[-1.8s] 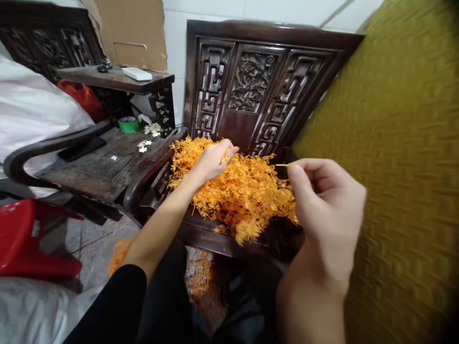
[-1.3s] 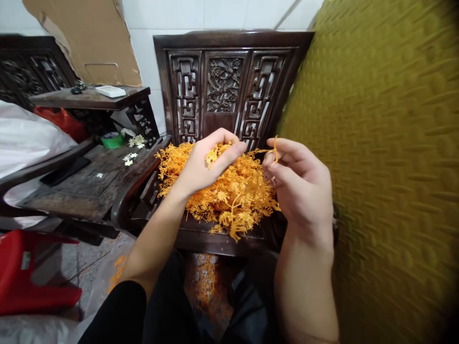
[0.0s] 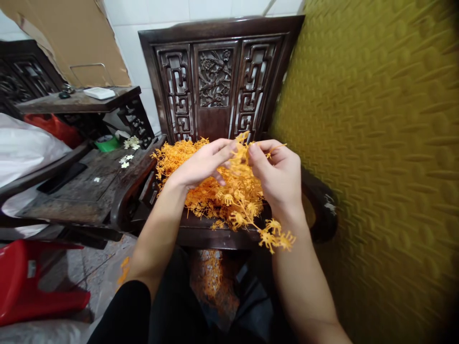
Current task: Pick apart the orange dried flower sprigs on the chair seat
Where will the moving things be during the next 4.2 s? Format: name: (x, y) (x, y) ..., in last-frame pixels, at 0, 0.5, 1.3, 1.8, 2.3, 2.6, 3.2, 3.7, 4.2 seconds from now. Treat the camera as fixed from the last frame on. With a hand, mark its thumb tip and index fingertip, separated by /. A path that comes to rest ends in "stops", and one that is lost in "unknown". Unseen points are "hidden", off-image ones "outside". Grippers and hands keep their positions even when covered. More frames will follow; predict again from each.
orange flower sprig: (247, 201) (225, 175) (201, 135) (224, 152) (224, 147) (220, 148) (216, 148) (216, 150) (210, 154)
left hand: (242, 142)/(242, 154) (232, 157)/(228, 152) (212, 142)/(192, 136) (238, 148)/(219, 150) (227, 148)/(217, 150) (226, 150)/(214, 151) (219, 147)/(213, 147) (222, 157)/(214, 155) (226, 161)/(211, 158)
right hand: (247, 146)/(247, 152) (240, 148)/(240, 158) (166, 217)/(171, 205) (240, 149)/(230, 141) (214, 235)/(217, 229) (209, 235)/(212, 228) (214, 154)/(218, 149) (218, 144)/(221, 153) (251, 145)/(254, 153)

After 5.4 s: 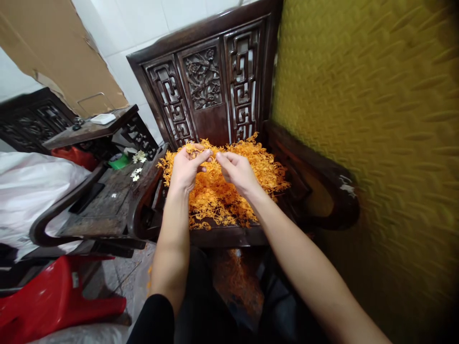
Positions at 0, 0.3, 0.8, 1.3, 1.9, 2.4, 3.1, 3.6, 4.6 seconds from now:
orange flower sprig: (209, 155) (207, 156) (210, 157) (211, 158) (208, 159) (209, 168) (211, 170) hidden hidden
left hand: (216, 152)/(203, 149) (215, 151)/(203, 150) (220, 154)/(206, 151) (220, 158)/(208, 155) (209, 153)/(200, 155) (202, 167)/(202, 164) (213, 173)/(205, 174) (193, 156)/(184, 163) (223, 193)/(216, 199)
right hand: (216, 152)/(220, 166) (209, 162)/(212, 165) (215, 160)/(222, 168) (213, 164)/(220, 171) (210, 168)/(219, 177) (225, 162)/(231, 164) (213, 162)/(223, 173) (259, 135)/(258, 152) unknown

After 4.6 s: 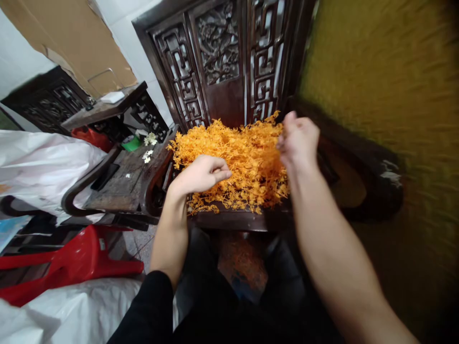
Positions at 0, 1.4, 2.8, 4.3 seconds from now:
branched orange flower sprig: hidden (220, 166) (213, 178) (213, 177)
left hand: (234, 174)/(226, 180) (195, 174)/(196, 174) (225, 190)/(211, 144) (223, 154)/(217, 156)

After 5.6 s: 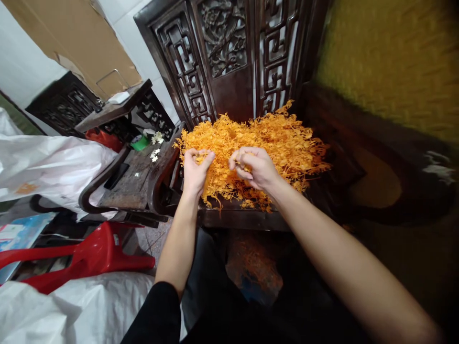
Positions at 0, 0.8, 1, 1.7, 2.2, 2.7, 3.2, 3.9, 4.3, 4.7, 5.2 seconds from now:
branched orange flower sprig: hidden (218, 186) (219, 186) (219, 186) (223, 181) (221, 186) (217, 190) (216, 192) (207, 189) (208, 191) (216, 185)
right hand: (236, 161)/(242, 166) (213, 169)/(217, 170) (217, 168)/(221, 172) (221, 151)/(226, 160) (235, 153)/(237, 154) (219, 155)/(227, 169) (247, 135)/(251, 146) (210, 180)/(217, 187) (230, 160)/(240, 162) (207, 182)/(203, 177) (217, 165)/(216, 171)

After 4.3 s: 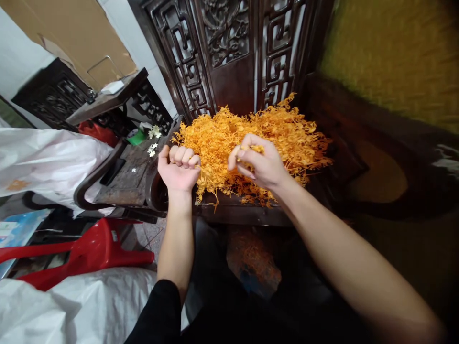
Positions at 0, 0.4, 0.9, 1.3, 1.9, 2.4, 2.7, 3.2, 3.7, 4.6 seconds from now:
branched orange flower sprig: (207, 183) (208, 186) (217, 179) (189, 149) (198, 149) (202, 156) (204, 156) (175, 139) (188, 134) (197, 158)
left hand: (164, 141)/(168, 165) (165, 138)/(168, 165) (223, 158)/(220, 158) (195, 143)/(194, 155) (210, 155)/(201, 147) (217, 156)/(210, 152) (221, 157)/(209, 154) (190, 141)/(183, 144) (210, 145)/(199, 136) (236, 167)/(222, 162)
right hand: (232, 153)/(242, 155) (207, 176)/(203, 171) (218, 158)/(216, 165) (225, 158)/(228, 172) (236, 139)/(223, 145) (224, 148)/(219, 146) (214, 157)/(214, 162) (221, 156)/(226, 169) (214, 171)/(213, 162) (225, 150)/(228, 160)

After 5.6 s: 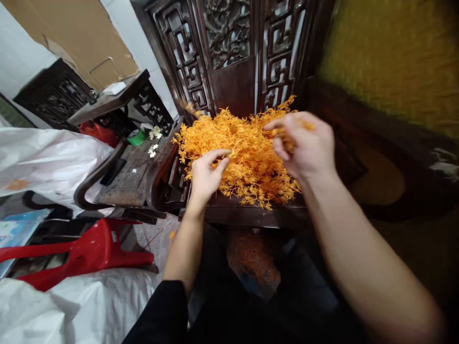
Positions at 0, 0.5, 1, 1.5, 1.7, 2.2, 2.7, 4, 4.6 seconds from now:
branched orange flower sprig: (212, 139) (236, 139) (239, 131) (188, 115) (198, 132) (206, 183) (226, 162) (231, 172) (225, 169)
left hand: (226, 159)/(229, 156) (231, 158)/(223, 155) (226, 162)/(223, 159) (202, 151)/(196, 151) (208, 153)/(200, 151) (205, 165)/(200, 163) (221, 170)/(216, 162) (236, 171)/(229, 170) (234, 166)/(230, 168)
right hand: (291, 107)/(289, 121) (229, 158)/(229, 155) (227, 162)/(228, 162) (237, 157)/(236, 163) (249, 152)/(242, 146) (229, 165)/(231, 167) (244, 156)/(238, 159) (237, 153)/(242, 161) (226, 163)/(237, 175)

